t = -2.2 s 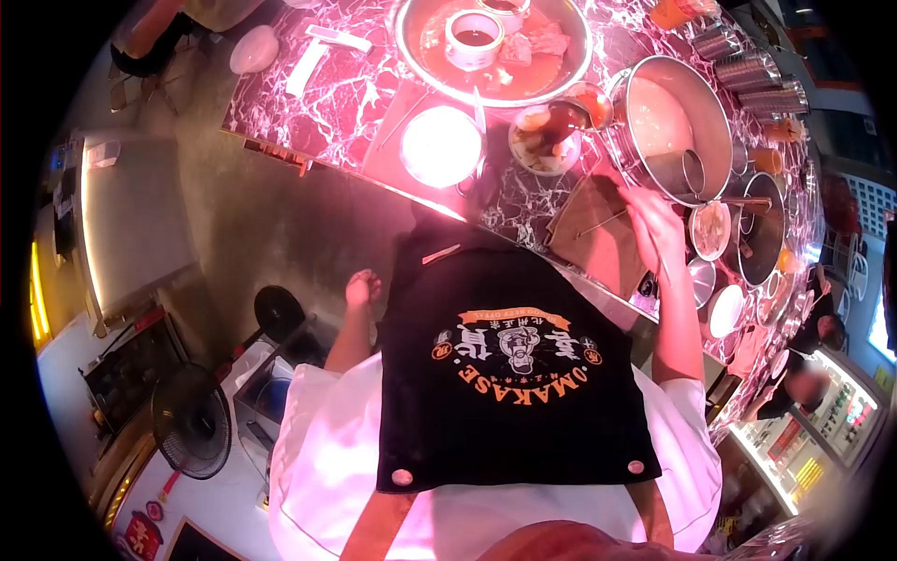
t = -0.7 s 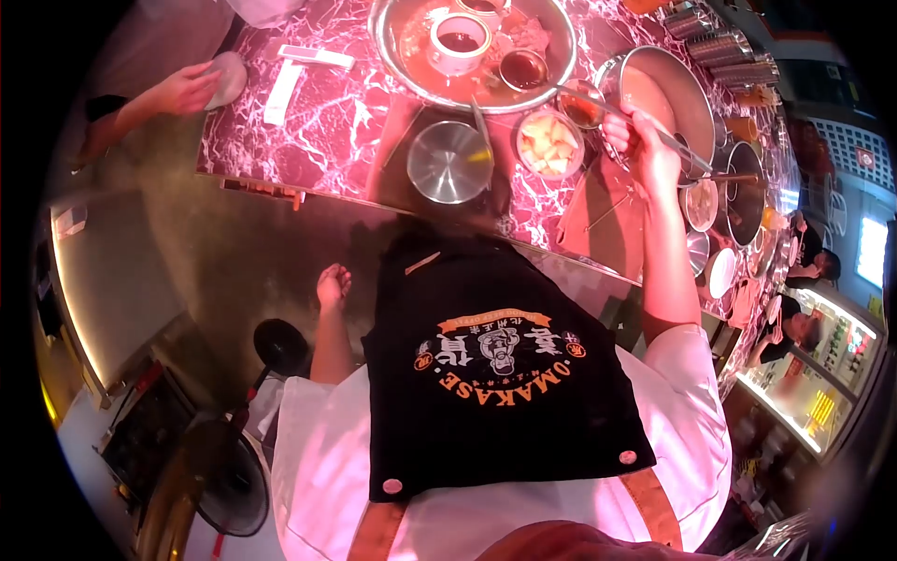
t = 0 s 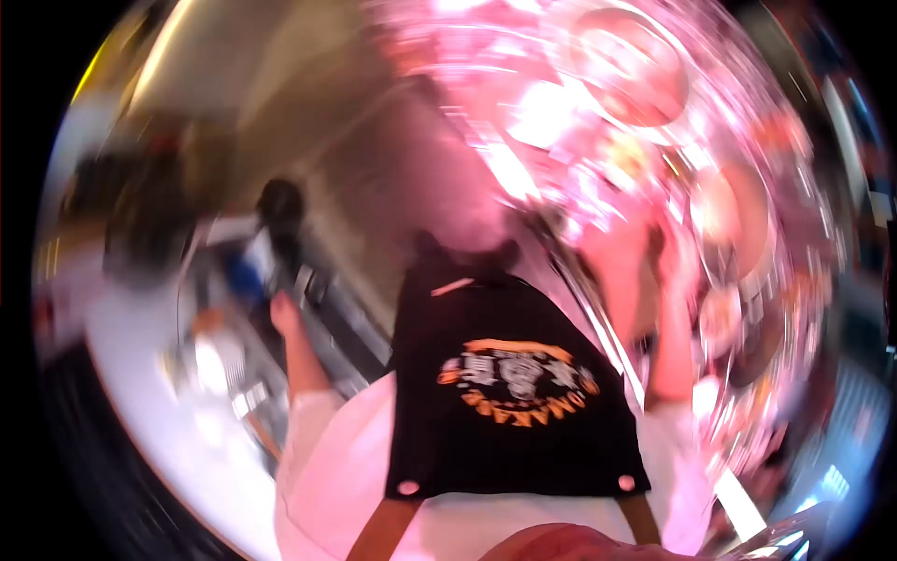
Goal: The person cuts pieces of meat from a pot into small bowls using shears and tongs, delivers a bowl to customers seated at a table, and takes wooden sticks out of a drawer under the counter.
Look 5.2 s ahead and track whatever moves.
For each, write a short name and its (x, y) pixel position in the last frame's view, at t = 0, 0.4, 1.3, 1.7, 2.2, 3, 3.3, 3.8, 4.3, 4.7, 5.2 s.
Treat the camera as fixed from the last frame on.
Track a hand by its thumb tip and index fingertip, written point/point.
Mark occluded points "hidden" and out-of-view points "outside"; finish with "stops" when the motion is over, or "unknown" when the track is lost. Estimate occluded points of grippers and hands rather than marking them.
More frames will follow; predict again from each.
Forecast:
round plastic takeaway container of food: (626, 157) (626, 157) (626, 157) (624, 162) (617, 158) (631, 153) (591, 76) hidden hidden hidden hidden
clear round plastic lid: hidden hidden (319, 207) (634, 152) (633, 150) (632, 138) (581, 53) hidden hidden hidden hidden
left hand: (284, 294)/(288, 293) (210, 444)/(210, 443) (332, 251)/(323, 248) (620, 170)/(637, 167) (631, 182)/(642, 154) (631, 156)/(646, 128) (455, 63)/(457, 53) (353, 97)/(357, 105) (400, 63)/(420, 68) (412, 165)/(407, 177) (479, 226)/(472, 227)
right hand: (669, 235)/(668, 224) (630, 269)/(626, 249) (472, 227)/(479, 218) (658, 160)/(662, 159) (654, 162)/(663, 151) (631, 169)/(635, 156) (589, 74)/(595, 66) (469, 15)/(462, 16) (487, 186)/(489, 186) (465, 266)/(472, 265) (516, 332)/(516, 334)

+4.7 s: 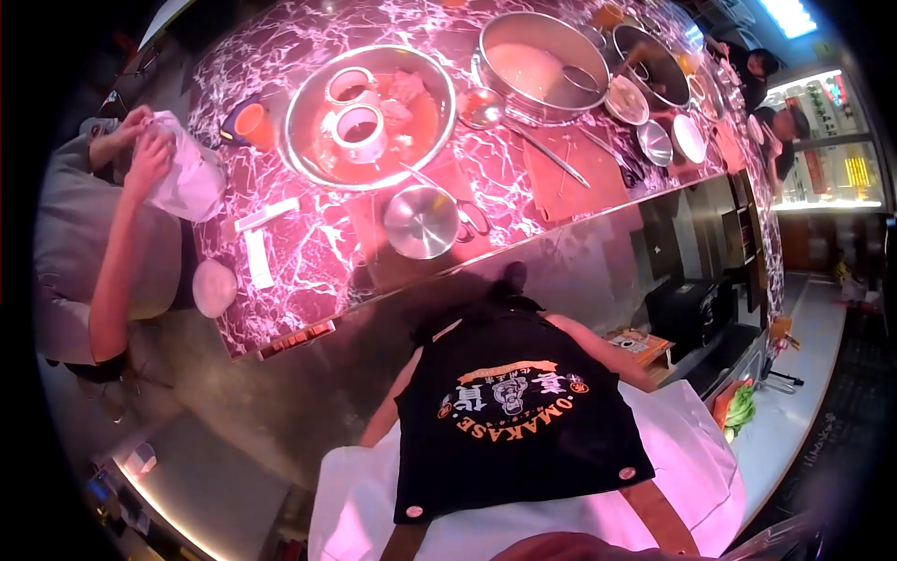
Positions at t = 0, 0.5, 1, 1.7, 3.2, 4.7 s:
thin metal skewer: (566, 164) (566, 164) (524, 133) (449, 87) hidden hidden
left hand: (435, 351)/(442, 357) (504, 304)/(501, 310) (462, 246)/(465, 256) (384, 240)/(373, 231) (393, 246)/(372, 242) (607, 289)/(597, 300)
right hand: (532, 324)/(529, 316) (596, 292)/(596, 292) (568, 186)/(573, 189) (461, 87)/(467, 97) (727, 49)/(722, 48) (682, 41)/(682, 43)

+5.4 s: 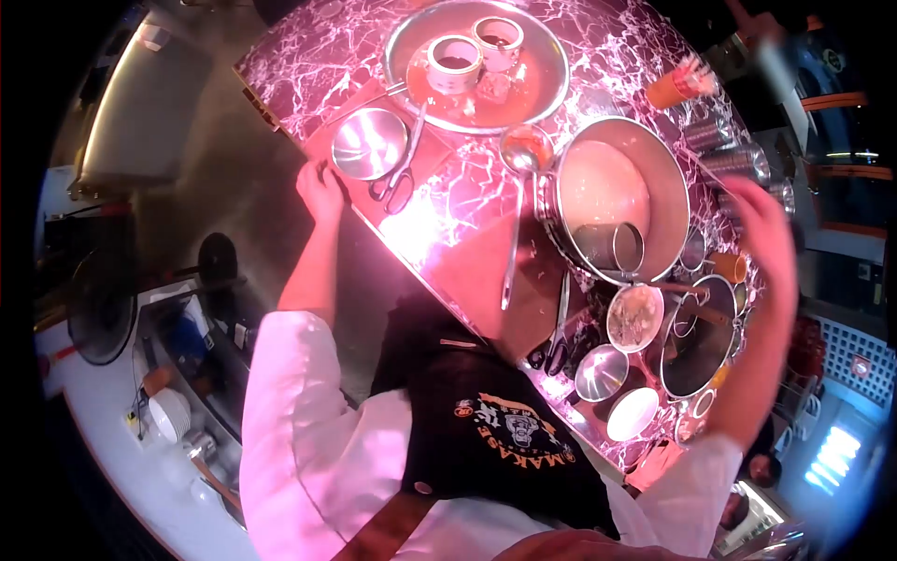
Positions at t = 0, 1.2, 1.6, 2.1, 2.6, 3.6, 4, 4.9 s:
thin metal skewer: (709, 171) hidden hidden hidden hidden (514, 109) (458, 86) (470, 100)
left hand: (328, 172)/(323, 164) (334, 149)/(333, 142) (328, 163)/(321, 155) (326, 310)/(325, 310) (377, 306)/(371, 299) (332, 142)/(332, 139) stops
right hand: (737, 201)/(728, 187) (538, 136)/(538, 120) (743, 422)/(741, 411) (676, 435)/(674, 430) (667, 426)/(665, 424) (534, 117)/(538, 118) (479, 77)/(482, 77) (495, 92)/(489, 95)

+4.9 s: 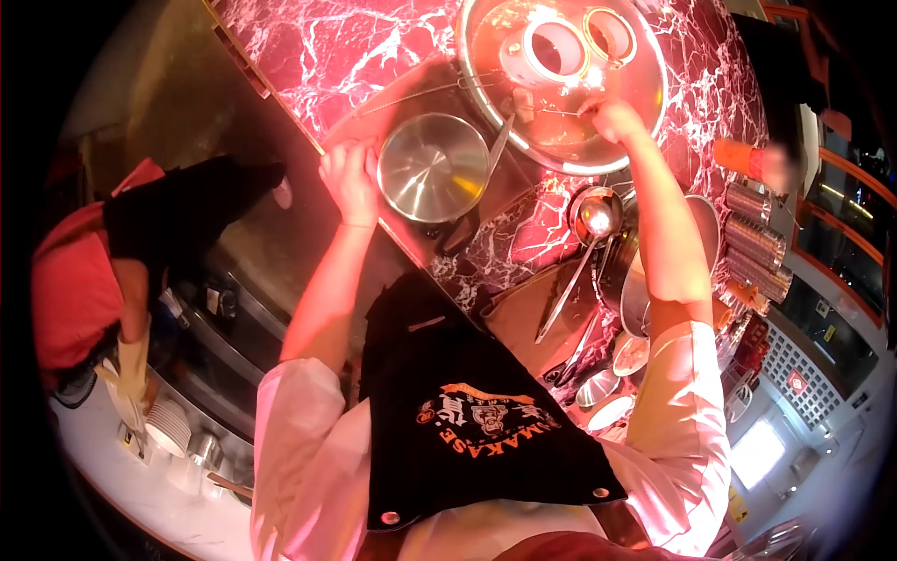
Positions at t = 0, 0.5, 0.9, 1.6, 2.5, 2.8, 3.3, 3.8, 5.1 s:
thin metal skewer: (555, 112) (545, 101) (531, 95) hidden hidden (612, 434) hidden hidden (593, 473)
white ceramic sauce jar with flower pattern: (547, 53) (547, 53) (547, 53) (547, 53) (547, 53) (547, 53) (547, 53) (548, 51) (738, 406)
left hand: (373, 151)/(374, 140) (375, 152)/(376, 141) (375, 152)/(377, 140) (374, 157)/(380, 145) (429, 347)/(425, 340) (441, 344)/(435, 337) (461, 372)/(459, 364) (567, 110)/(547, 97) (712, 485)/(724, 476)
right hand: (591, 117)/(579, 114) (585, 109)/(568, 104) (558, 107)/(553, 104) (706, 275)/(706, 264) (624, 428)/(623, 425) (620, 442)/(621, 438) (606, 428)/(605, 425) (602, 456)/(602, 454) (586, 477)/(587, 475)

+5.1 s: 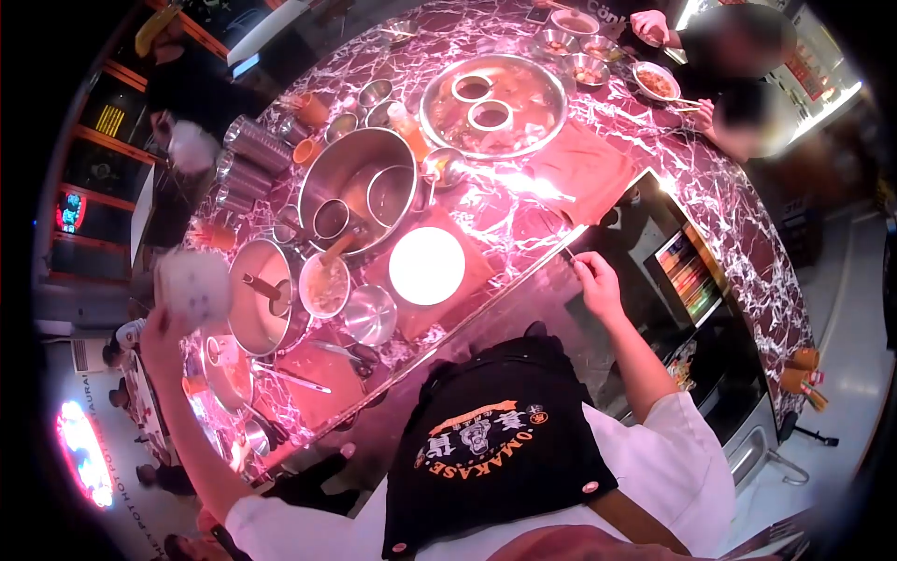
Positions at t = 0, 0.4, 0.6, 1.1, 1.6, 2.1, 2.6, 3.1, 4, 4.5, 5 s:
thin metal skewer: (566, 251) (606, 255) (640, 262) (663, 227) (662, 206) hidden hidden hidden hidden hidden (398, 364)
white ceramic sauce jar with flower pattern: (193, 288) (430, 140) (510, 113) (521, 98) (520, 97) (513, 86) (504, 81) (259, 159) (232, 381) stops
left hand: (178, 315)/(172, 305) (420, 148)/(416, 139) (504, 119)/(500, 114) (517, 106)/(516, 101) (511, 109)/(510, 104) (500, 103)/(501, 99) (502, 92)/(502, 90) (250, 208)/(240, 197) (233, 390)/(233, 385) (207, 362)/(208, 356) (223, 356)/(220, 350)
right hand: (577, 265)/(575, 263) (620, 282)/(616, 280) (642, 286)/(639, 284) (664, 246)/(663, 248) (663, 222)/(661, 225) (657, 215)/(656, 219) (658, 237)/(656, 240) (605, 220)/(603, 222) (390, 360)/(392, 364) (388, 375)/(394, 379) (403, 393)/(406, 393)

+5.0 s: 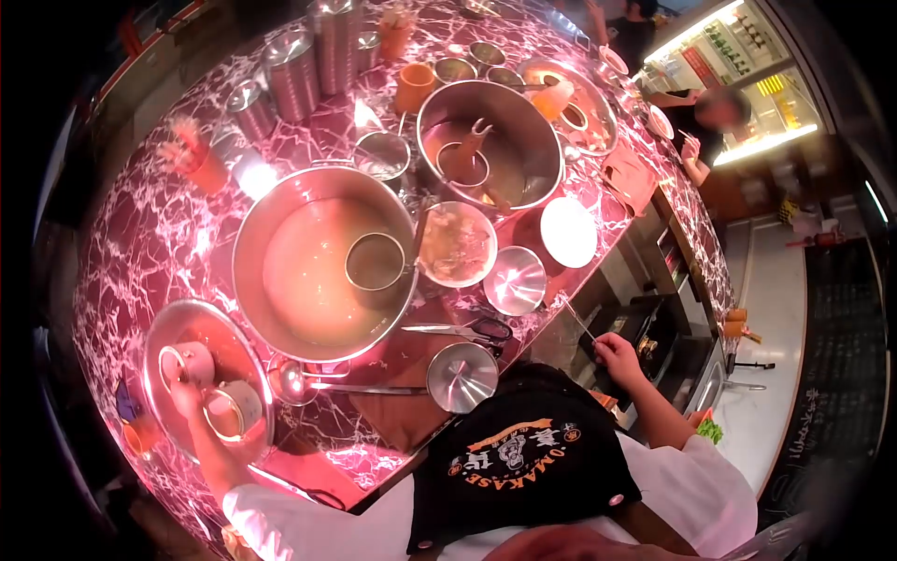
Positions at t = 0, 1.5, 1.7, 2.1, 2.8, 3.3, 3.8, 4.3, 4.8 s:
thin metal skewer: (579, 321) (662, 190) (652, 157) (633, 132) (632, 105) (633, 99) (633, 94) (647, 132) hidden
white ceramic sauce jar with knob handles: (185, 366) (627, 121) (627, 112) (603, 91) (595, 75) (597, 70) (596, 67) (602, 74) (613, 134)
left hand: (192, 377)/(183, 368) (660, 130)/(654, 117) (646, 118)/(639, 108) (610, 95)/(608, 87) (597, 81)/(591, 73) (597, 79)/(592, 72) (595, 76)/(591, 70) (615, 88)/(618, 83) (662, 188)/(673, 173)
right hand: (597, 345)/(596, 346) (667, 191)/(663, 189) (655, 167)/(651, 165) (637, 133)/(633, 132) (636, 111)/(632, 109) (640, 105)/(635, 103) (639, 100)/(634, 99) (651, 133)/(647, 132) (675, 189)/(669, 185)

